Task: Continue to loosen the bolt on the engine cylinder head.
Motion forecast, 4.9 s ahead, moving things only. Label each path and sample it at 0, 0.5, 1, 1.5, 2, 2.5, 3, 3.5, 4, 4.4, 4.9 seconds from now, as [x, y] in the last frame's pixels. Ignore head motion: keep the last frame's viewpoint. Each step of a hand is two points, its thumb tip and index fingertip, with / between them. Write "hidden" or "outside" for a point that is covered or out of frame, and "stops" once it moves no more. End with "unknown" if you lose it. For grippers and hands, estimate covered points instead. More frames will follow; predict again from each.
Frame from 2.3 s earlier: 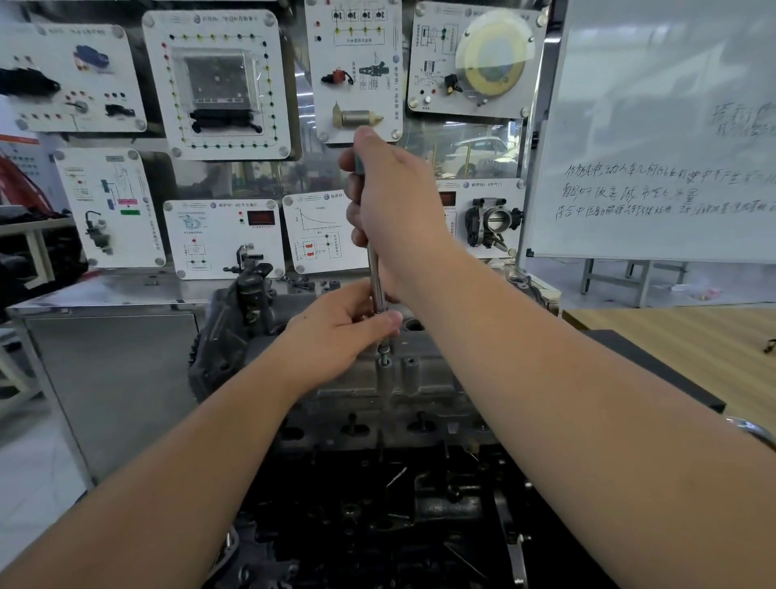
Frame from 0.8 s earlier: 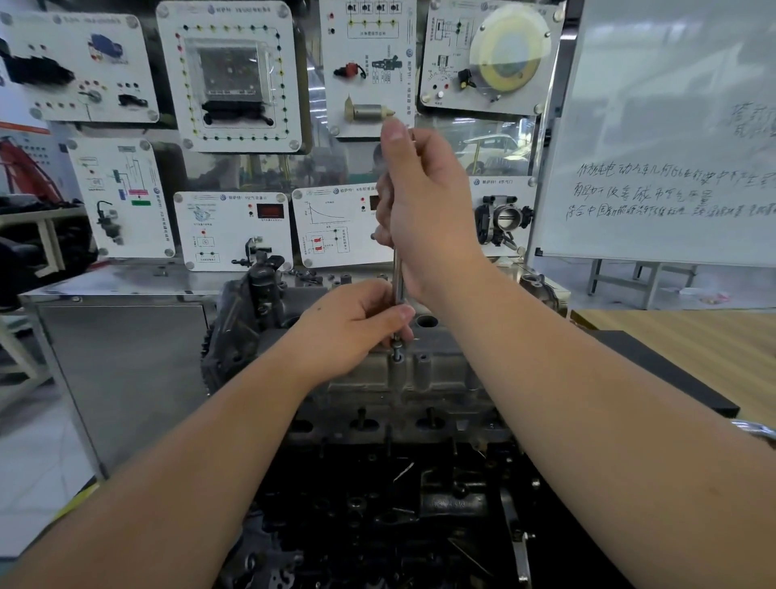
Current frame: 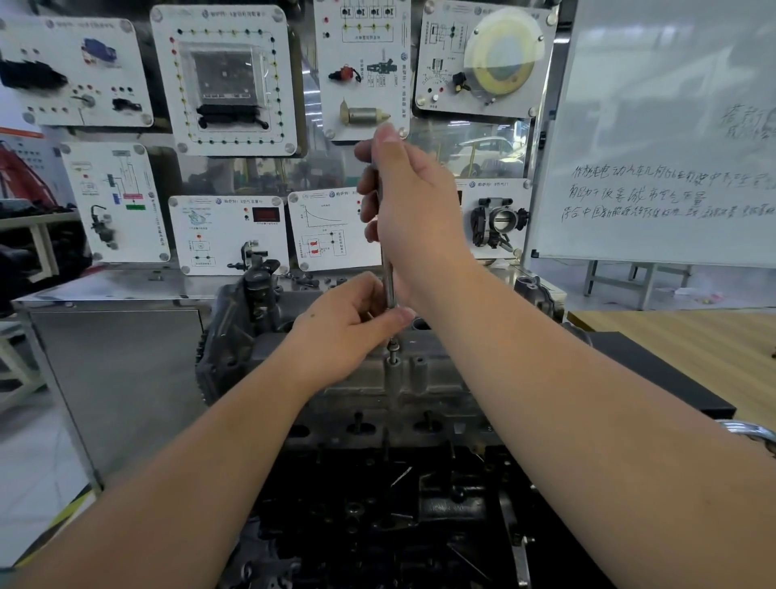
steel socket extension bar: [387, 251] [385, 250] [387, 252] [399, 253] [393, 253] [391, 252] [390, 251] [391, 246] [392, 243] [393, 246] [374, 235]
left hand: [412, 306]/[398, 311] [409, 305]/[397, 311] [410, 310]/[403, 316] [412, 311]/[408, 316] [410, 312]/[407, 313] [411, 313]/[410, 308] [410, 304]/[410, 319] [411, 309]/[414, 310] [412, 308]/[417, 312] [408, 302]/[413, 307] [398, 288]/[399, 299]
right hand: [385, 132]/[354, 165] [387, 132]/[358, 163] [380, 131]/[365, 157] [405, 128]/[391, 157] [394, 133]/[390, 166] [388, 139]/[379, 171] [390, 151]/[372, 187] [407, 166]/[366, 202] [390, 199]/[361, 233] [407, 234]/[399, 286] [386, 364]/[393, 358]

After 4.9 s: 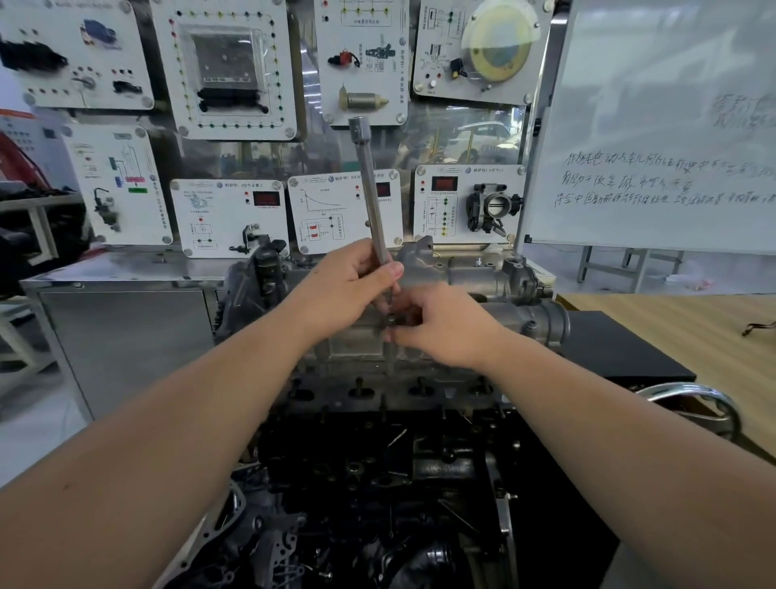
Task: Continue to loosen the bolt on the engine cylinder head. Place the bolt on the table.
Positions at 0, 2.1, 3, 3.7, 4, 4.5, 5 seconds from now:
steel socket extension bar: [373, 216] hidden hidden [443, 239] [456, 239] [476, 230] [468, 240]

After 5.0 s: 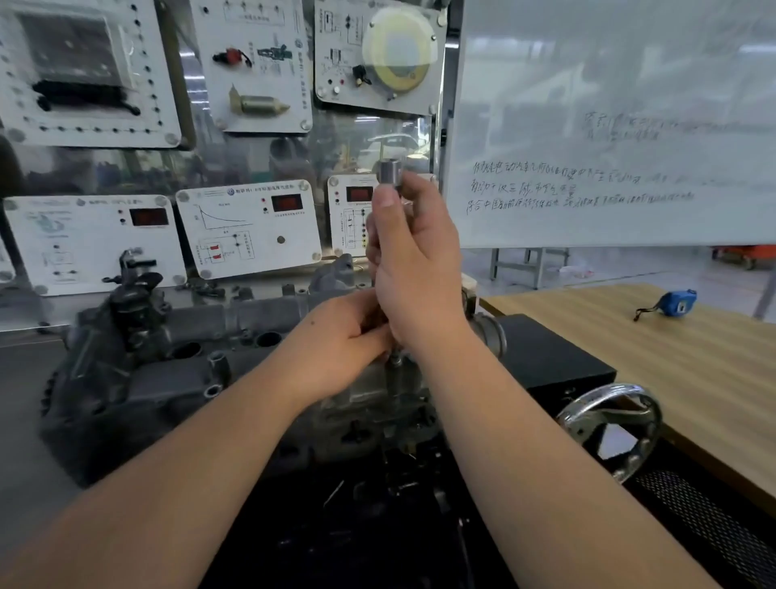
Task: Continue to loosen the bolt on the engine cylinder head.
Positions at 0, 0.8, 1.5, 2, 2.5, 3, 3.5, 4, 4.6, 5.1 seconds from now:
steel socket extension bar: [392, 261] [394, 249] [392, 249] [398, 250] [392, 252] [400, 252] [400, 251] [399, 251] [391, 249] [402, 249]
left hand: [398, 326]/[404, 340] [409, 329]/[399, 324] [405, 323]/[408, 321] [414, 323]/[414, 335] [411, 319]/[412, 322] [414, 326]/[407, 311] [404, 324]/[402, 324] [401, 326]/[400, 323] [403, 316]/[406, 323] [405, 318]/[406, 329]
right hand: [384, 188]/[374, 185] [381, 244]/[383, 226] [379, 272]/[380, 250] [387, 272]/[379, 251] [385, 268]/[386, 229] [389, 269]/[388, 233] [390, 265]/[390, 234] [393, 262]/[385, 248] [392, 265]/[381, 238] [407, 258]/[398, 226]

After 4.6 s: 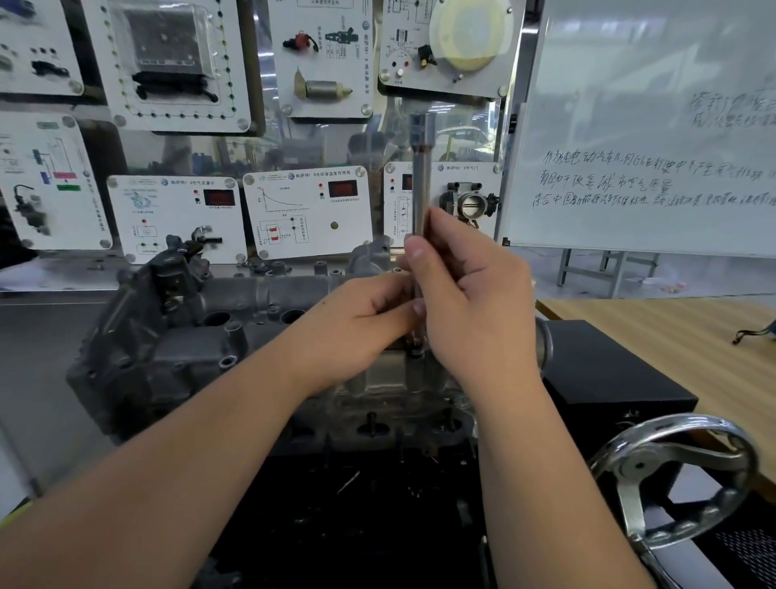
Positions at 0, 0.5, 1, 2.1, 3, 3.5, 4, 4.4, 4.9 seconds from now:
steel socket extension bar: [420, 225] [433, 225] [430, 225] [429, 223] [426, 224] [430, 220] [436, 222] [432, 222] [426, 220]
left hand: [428, 300]/[433, 310] [431, 303]/[433, 316] [433, 304]/[441, 303] [437, 308]/[445, 298] [431, 294]/[446, 299] [436, 300]/[440, 306] [434, 304]/[436, 314] [440, 303]/[446, 311] [442, 297]/[460, 308]
right hand: [416, 240]/[410, 211] [434, 234]/[430, 198] [428, 240]/[429, 189] [412, 245]/[425, 195] [422, 239]/[436, 184] [431, 237]/[440, 185] [437, 232]/[448, 179] [422, 239]/[419, 208] [411, 254]/[406, 232]

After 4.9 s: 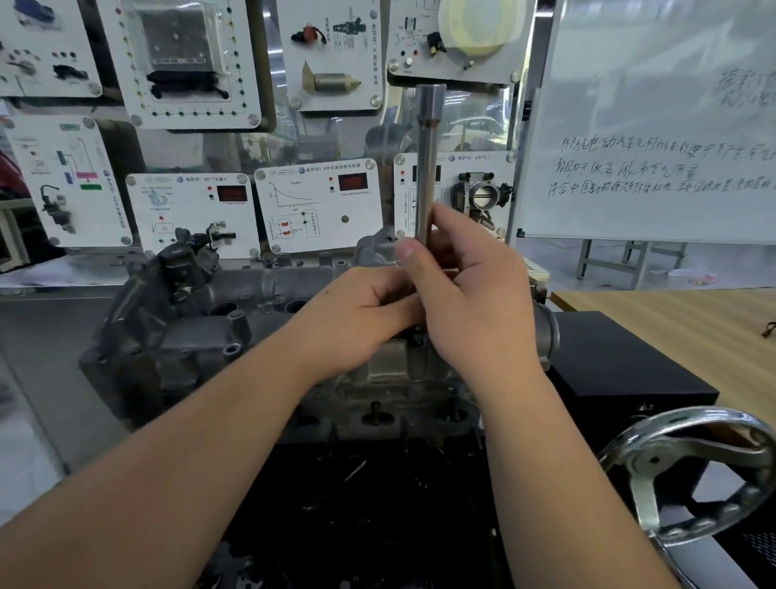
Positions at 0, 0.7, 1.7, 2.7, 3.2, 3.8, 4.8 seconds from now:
steel socket extension bar: [424, 206] [407, 204] [434, 205] [435, 205] [434, 203] [420, 203] [425, 201]
left hand: [442, 285]/[460, 296] [429, 287]/[458, 295] [436, 289]/[438, 287] [437, 288]/[434, 296] [439, 282]/[442, 298] [431, 280]/[446, 281] [437, 283]/[454, 279]
right hand: [409, 241]/[404, 219] [402, 236]/[409, 201] [413, 232]/[420, 205] [417, 233]/[410, 239] [428, 231]/[409, 206] [409, 238]/[421, 188] [408, 239]/[414, 202]

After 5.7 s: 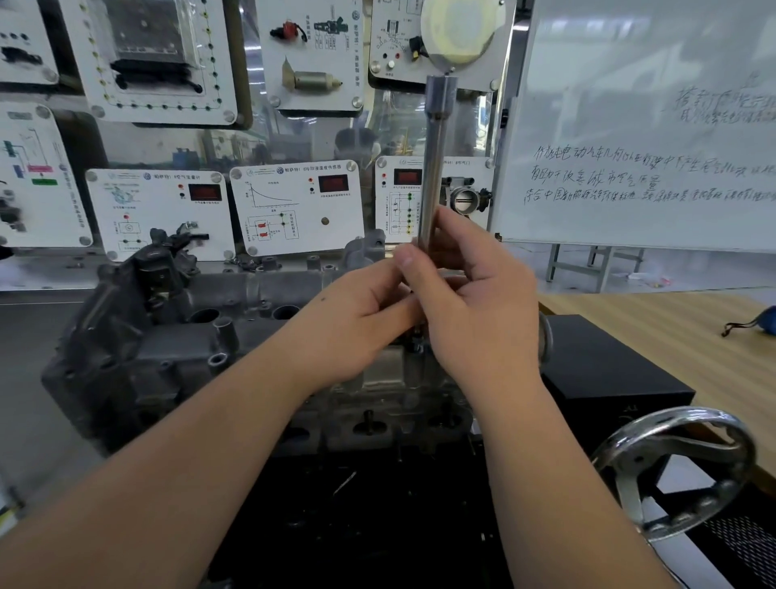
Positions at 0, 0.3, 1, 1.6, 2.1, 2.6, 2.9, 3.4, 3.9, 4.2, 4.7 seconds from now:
left hand: [433, 288]/[448, 276] [433, 287]/[447, 289] [429, 279]/[444, 292] [431, 286]/[446, 283] [432, 291]/[455, 277] [435, 290]/[456, 291] [434, 286]/[456, 284] [440, 288]/[468, 286] [438, 286]/[444, 295] [433, 290]/[445, 283] [436, 286]/[454, 270]
right hand: [410, 242]/[413, 207] [415, 243]/[423, 189] [423, 241]/[424, 206] [419, 244]/[425, 193] [411, 240]/[424, 197] [411, 243]/[413, 212] [413, 242]/[425, 194] [410, 242]/[417, 202] [417, 242]/[415, 259] [413, 242]/[424, 191] [409, 240]/[412, 205]

